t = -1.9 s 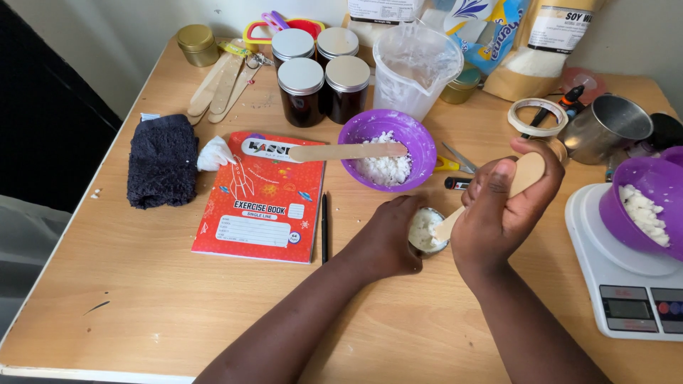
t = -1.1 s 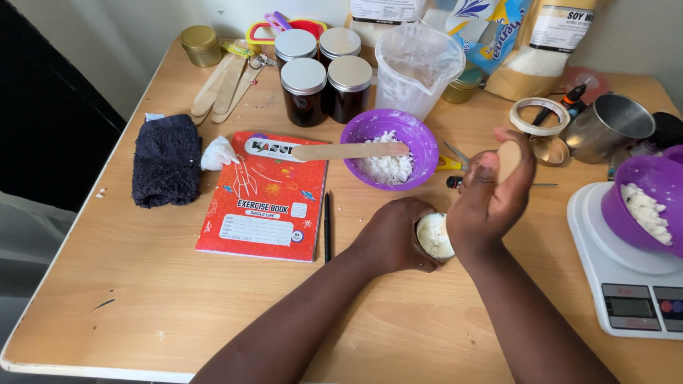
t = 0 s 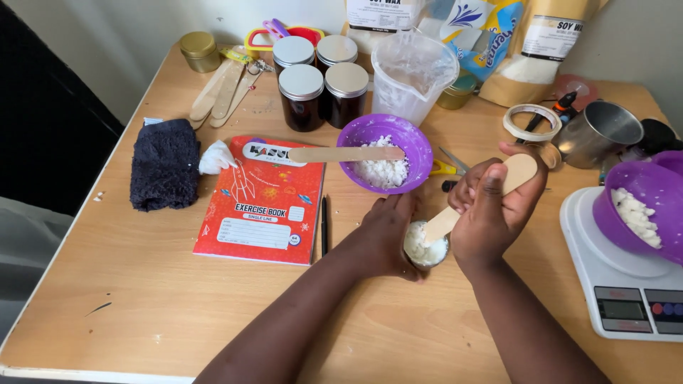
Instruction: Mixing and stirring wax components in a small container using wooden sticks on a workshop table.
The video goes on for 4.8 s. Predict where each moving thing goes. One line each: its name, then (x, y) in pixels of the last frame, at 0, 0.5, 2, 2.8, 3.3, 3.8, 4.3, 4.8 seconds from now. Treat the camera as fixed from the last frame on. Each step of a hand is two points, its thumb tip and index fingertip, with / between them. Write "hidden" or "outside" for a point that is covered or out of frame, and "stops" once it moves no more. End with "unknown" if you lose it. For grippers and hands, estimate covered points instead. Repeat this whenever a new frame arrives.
small glass jar of white wax: (425, 245) (425, 234) (431, 220) (393, 142) (392, 136) (385, 133) (396, 144) (397, 149)
pale wooden craft stick: (477, 201) (483, 199) (542, 202) (471, 162) (471, 160) (479, 160) (478, 156) (487, 149)
left hand: (419, 282)/(420, 210) (434, 267)/(413, 214) (435, 233)/(448, 210) (384, 136)/(424, 114) (385, 133)/(414, 115) (370, 127)/(404, 109) (386, 133)/(425, 125) (386, 137)/(426, 125)
right hand: (503, 165)/(506, 149) (504, 166)/(511, 153) (533, 184)/(518, 200) (476, 155)/(465, 159) (479, 152)/(471, 158) (495, 148)/(484, 158) (479, 145)/(472, 151) (515, 134)/(493, 143)

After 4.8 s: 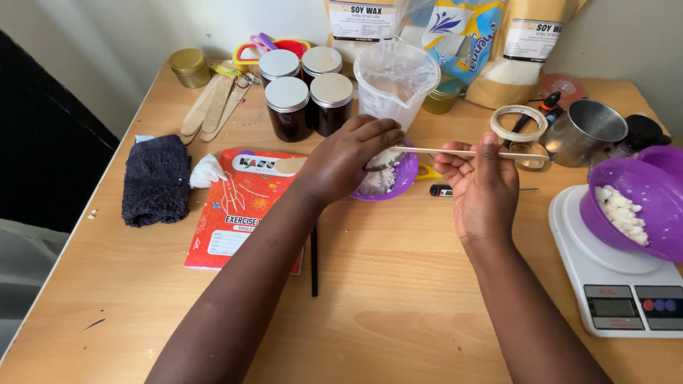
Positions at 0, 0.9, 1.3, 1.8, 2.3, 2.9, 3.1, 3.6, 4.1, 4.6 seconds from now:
small glass jar of white wax: (380, 157) (376, 146) (380, 153) hidden hidden hidden (355, 147) (344, 142) (399, 244) (391, 245)
pale wooden craft stick: (466, 154) (453, 165) (464, 160) (473, 154) (467, 161) (390, 210) (379, 202) (432, 171) (445, 161) (401, 182)
left hand: (368, 146)/(406, 132) (356, 142)/(393, 125) (381, 149)/(408, 142) (390, 151)/(416, 146) (382, 154)/(414, 151) (365, 160)/(374, 141) (349, 174)/(359, 146) (341, 177)/(348, 130) (398, 278)/(399, 222) (343, 186)/(333, 202)
right hand: (492, 139)/(472, 147) (459, 159)/(458, 159) (467, 148)/(459, 155) (491, 138)/(475, 145) (466, 149)/(461, 152) (373, 211)/(378, 203) (371, 212)/(369, 213) (428, 182)/(433, 177) (461, 153)/(453, 155) (403, 194)/(396, 188)

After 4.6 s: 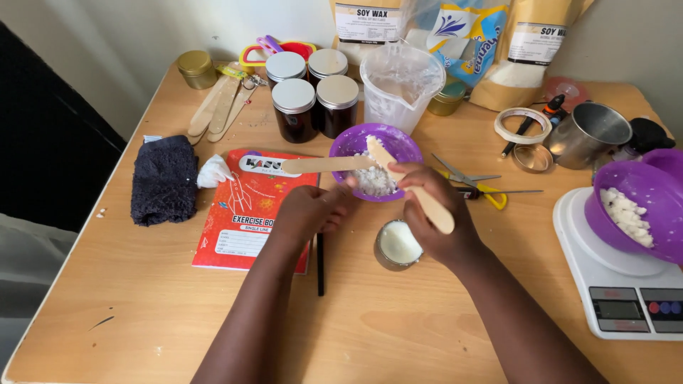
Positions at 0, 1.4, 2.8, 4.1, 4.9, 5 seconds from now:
pale wooden craft stick: (408, 182) (447, 161) (449, 163) (445, 169) (408, 179) (409, 180)
darker wooden craft stick: (337, 164) (350, 167) (348, 167) (324, 162) stops
left hand: (349, 186)/(339, 202) (320, 161)/(334, 179) (315, 165)/(328, 173) (287, 167)/(300, 172) stops
right hand: (409, 194)/(403, 188) (456, 152)/(454, 155) (460, 150)/(451, 156) (447, 160)/(443, 162) (398, 183)/(403, 186) (403, 185)/(406, 190)

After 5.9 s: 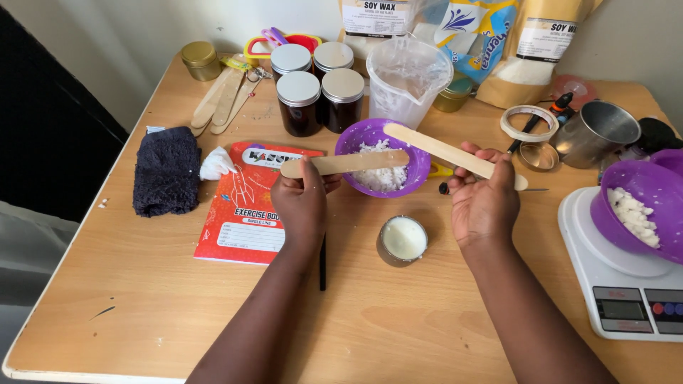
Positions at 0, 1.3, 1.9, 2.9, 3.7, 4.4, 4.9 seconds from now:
pale wooden craft stick: (455, 156) (449, 153) (452, 143) (421, 177) (439, 165) (436, 164) (424, 173)
darker wooden craft stick: (345, 163) (334, 159) (340, 172) (327, 163) (330, 168) (339, 168) (330, 171)
left hand: (306, 159)/(319, 165) (299, 158)/(310, 164) (348, 168)/(361, 158) (300, 163)/(300, 195) (309, 163)/(308, 198) stops
right hand: (505, 155)/(483, 157) (472, 151)/(475, 149) (481, 140)/(469, 137) (435, 176)/(430, 179) (452, 161)/(445, 167) (444, 160)/(437, 163) (436, 168)/(430, 174)

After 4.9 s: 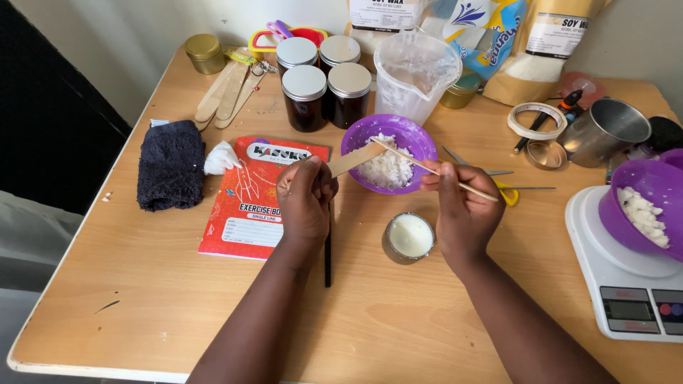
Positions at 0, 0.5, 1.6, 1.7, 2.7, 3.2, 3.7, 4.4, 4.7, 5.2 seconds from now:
pale wooden craft stick: (433, 171) (426, 182) (442, 163) (452, 159) (456, 152) (457, 160) (455, 169) (485, 164) (467, 159) (443, 164)
darker wooden craft stick: (337, 167) (347, 165) (335, 155) (335, 154) (383, 187) (349, 161) (360, 160) (343, 158) (345, 159) (348, 168)
left hand: (320, 159)/(315, 195) (332, 165)/(326, 203) (282, 161)/(278, 187) (279, 157)/(277, 186) (396, 227)/(363, 246) (303, 168)/(296, 197) (308, 160)/(304, 186) (297, 157)/(296, 182) (298, 157)/(298, 181) (330, 165)/(331, 203)
right hand: (446, 166)/(439, 172) (445, 185)/(438, 188) (453, 172)/(452, 178) (473, 162)/(467, 166) (488, 143)/(477, 152) (470, 160)/(476, 147) (471, 173)/(477, 172) (514, 174)/(522, 172) (501, 159)/(499, 166) (472, 156)/(459, 167)

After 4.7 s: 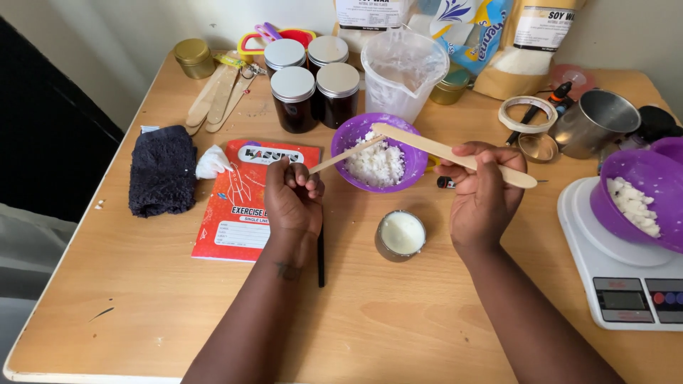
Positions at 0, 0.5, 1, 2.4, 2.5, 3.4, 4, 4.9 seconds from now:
pale wooden craft stick: (454, 155) (430, 161) (450, 148) (413, 156) (408, 163) (446, 149) (437, 159) (422, 157)
darker wooden craft stick: (334, 159) (336, 168) (333, 169) (341, 171) (343, 174) (348, 172) (330, 166) (334, 169)
left hand: (287, 158)/(288, 183) (318, 165)/(320, 204) (314, 168)/(312, 208) (312, 163)/(309, 197) (318, 164)/(314, 198) (316, 165)/(313, 196) (298, 157)/(302, 187) (320, 174)/(316, 210)
right hand: (488, 154)/(486, 161) (458, 152)/(446, 163) (485, 143)/(461, 144) (429, 159)/(419, 161) (415, 168)/(408, 171) (493, 147)/(478, 150) (475, 159)/(472, 160) (447, 169)/(431, 163)

